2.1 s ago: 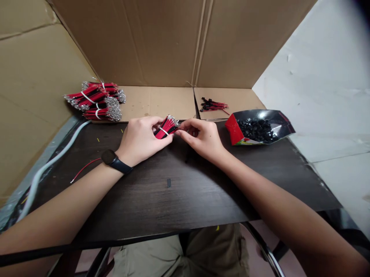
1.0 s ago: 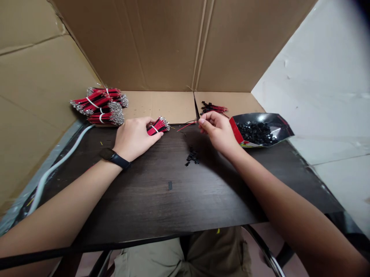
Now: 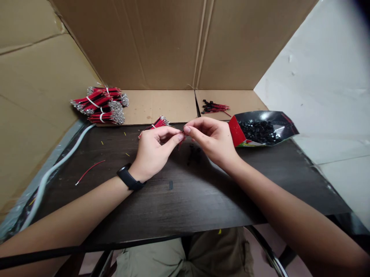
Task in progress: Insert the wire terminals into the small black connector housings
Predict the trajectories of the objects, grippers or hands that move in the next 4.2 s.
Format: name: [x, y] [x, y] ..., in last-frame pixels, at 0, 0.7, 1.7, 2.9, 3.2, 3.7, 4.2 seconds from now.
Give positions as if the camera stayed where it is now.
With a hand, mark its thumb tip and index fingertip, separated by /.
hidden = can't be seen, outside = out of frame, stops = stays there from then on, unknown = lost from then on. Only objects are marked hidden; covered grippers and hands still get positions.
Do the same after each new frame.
red and black wire pair: [183, 138] [184, 142] [183, 142] [185, 142] [183, 141] [207, 123] [194, 123]
left hand: [186, 136]/[186, 138] [185, 137]/[187, 138] [184, 136]/[187, 139] [185, 140]/[188, 139] [183, 138]/[187, 139] [189, 163]/[185, 161] [185, 141]/[183, 136]
right hand: [180, 130]/[185, 132] [180, 130]/[185, 132] [180, 131]/[185, 132] [180, 133]/[185, 132] [179, 134]/[184, 133] [203, 110]/[204, 113] [192, 125]/[194, 127]

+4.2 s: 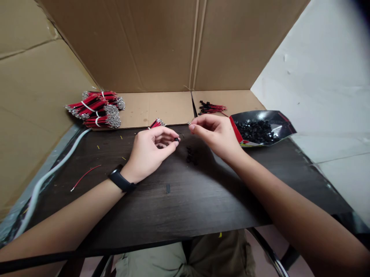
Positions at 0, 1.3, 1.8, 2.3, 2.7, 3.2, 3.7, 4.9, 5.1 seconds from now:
red and black wire pair: [190, 125] [183, 138] [185, 137] [185, 138] [185, 138] [186, 141] [184, 138] [181, 133] [212, 107]
small black connector housing: [177, 139] [176, 138] [179, 138] [178, 138] [178, 139] [179, 141] [177, 139] [172, 132] [204, 106]
left hand: [181, 144]/[180, 138] [177, 140]/[178, 136] [179, 140]/[180, 135] [178, 140]/[180, 135] [179, 140]/[179, 135] [179, 142]/[182, 139] [179, 140]/[181, 136] [175, 136]/[174, 126] [168, 131]/[168, 127]
right hand: [188, 127]/[190, 130] [181, 138]/[183, 141] [183, 138]/[184, 141] [182, 139]/[184, 141] [182, 139]/[183, 141] [183, 141]/[183, 144] [183, 137]/[183, 142] [191, 134]/[188, 134] [216, 110]/[208, 109]

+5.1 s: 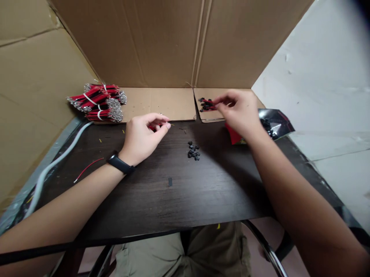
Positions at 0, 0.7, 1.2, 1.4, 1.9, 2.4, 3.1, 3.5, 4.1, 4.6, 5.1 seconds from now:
banded bundle of red and black wires: [157, 125] [158, 125] [161, 124] [164, 122] [167, 126] stops
left hand: [170, 126]/[170, 122] [159, 134]/[156, 120] [165, 132]/[163, 123] [168, 131]/[166, 122] [171, 134]/[171, 121] [170, 132]/[172, 118] [172, 131]/[172, 117] [170, 129]/[168, 119] [171, 130]/[169, 122] [175, 128]/[171, 120] [175, 128]/[172, 124]
right hand: [218, 106]/[210, 105] [193, 113]/[189, 112] [175, 127]/[172, 122] [174, 125]/[174, 113] [178, 121]/[180, 122] [177, 122]/[179, 115] [181, 117]/[182, 119] [179, 120]/[181, 114] [182, 119]/[180, 111] [180, 120]/[184, 115] [180, 119]/[183, 117]

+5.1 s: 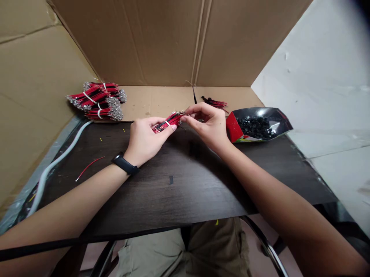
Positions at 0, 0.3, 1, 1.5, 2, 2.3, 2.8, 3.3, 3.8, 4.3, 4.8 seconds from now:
banded bundle of red and black wires: [168, 123] [168, 124] [165, 121] [166, 121] [153, 118] [146, 122] [140, 124] [133, 126] stops
small bunch of red wires: hidden hidden [178, 118] [185, 115] [192, 107] [192, 110] [195, 113] [202, 110] [182, 127] [179, 132] [181, 126]
single red wire: hidden hidden hidden hidden [180, 124] [180, 124] [180, 124] [178, 119] [177, 112] [180, 123] [179, 124]
left hand: [176, 126]/[172, 123] [177, 128]/[174, 121] [172, 126]/[169, 114] [171, 125]/[169, 113] [159, 124]/[154, 117] [149, 130]/[144, 120] [160, 122]/[165, 119] [177, 121]/[180, 127] [177, 117]/[178, 116] [181, 127]/[179, 127] [179, 128]/[177, 130]
right hand: [181, 118]/[184, 116] [181, 117]/[185, 106] [186, 118]/[180, 119] [196, 111]/[190, 115] [201, 109]/[200, 111] [200, 113]/[200, 115] [200, 116]/[200, 118] [204, 113]/[206, 115] [194, 123]/[191, 125] [188, 128]/[183, 130] [184, 125]/[180, 126]

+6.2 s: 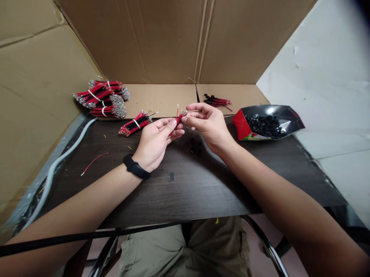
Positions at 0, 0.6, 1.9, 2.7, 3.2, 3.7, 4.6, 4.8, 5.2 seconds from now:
small bunch of red wires: [179, 119] [170, 116] [179, 123] [160, 112] [178, 123] stops
left hand: [178, 121]/[179, 122] [172, 119]/[174, 119] [189, 124]/[185, 124] [164, 111]/[166, 114] [186, 121]/[184, 127] [182, 121]/[181, 124] [172, 123]/[181, 123] [172, 124]/[181, 125] [173, 123]/[181, 127]
right hand: [181, 120]/[187, 109] [203, 109]/[205, 98] [173, 118]/[175, 121] [180, 139]/[181, 144] [178, 113]/[180, 120] [173, 116]/[176, 121] [180, 118]/[181, 121] [180, 121]/[179, 123] [180, 121]/[175, 124]

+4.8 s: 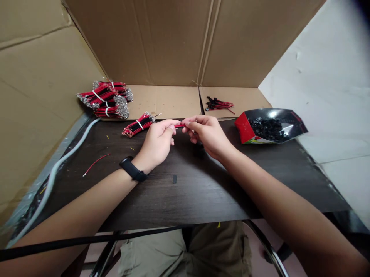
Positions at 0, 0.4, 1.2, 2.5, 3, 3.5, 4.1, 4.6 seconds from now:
small bunch of red wires: [180, 125] [180, 124] [203, 109] hidden hidden hidden hidden [220, 128]
left hand: [176, 126]/[185, 127] [177, 125]/[185, 129] [176, 121]/[183, 126] [172, 129]/[176, 127] [174, 131]/[178, 128] [170, 124]/[175, 123] [159, 115]/[163, 113] [164, 122]/[168, 122]
right hand: [184, 123]/[184, 125] [184, 123]/[179, 126] [197, 109]/[198, 117] [194, 122]/[181, 121] [191, 124]/[183, 123] [189, 124]/[184, 123] [191, 118]/[189, 120] [189, 123]/[187, 128]

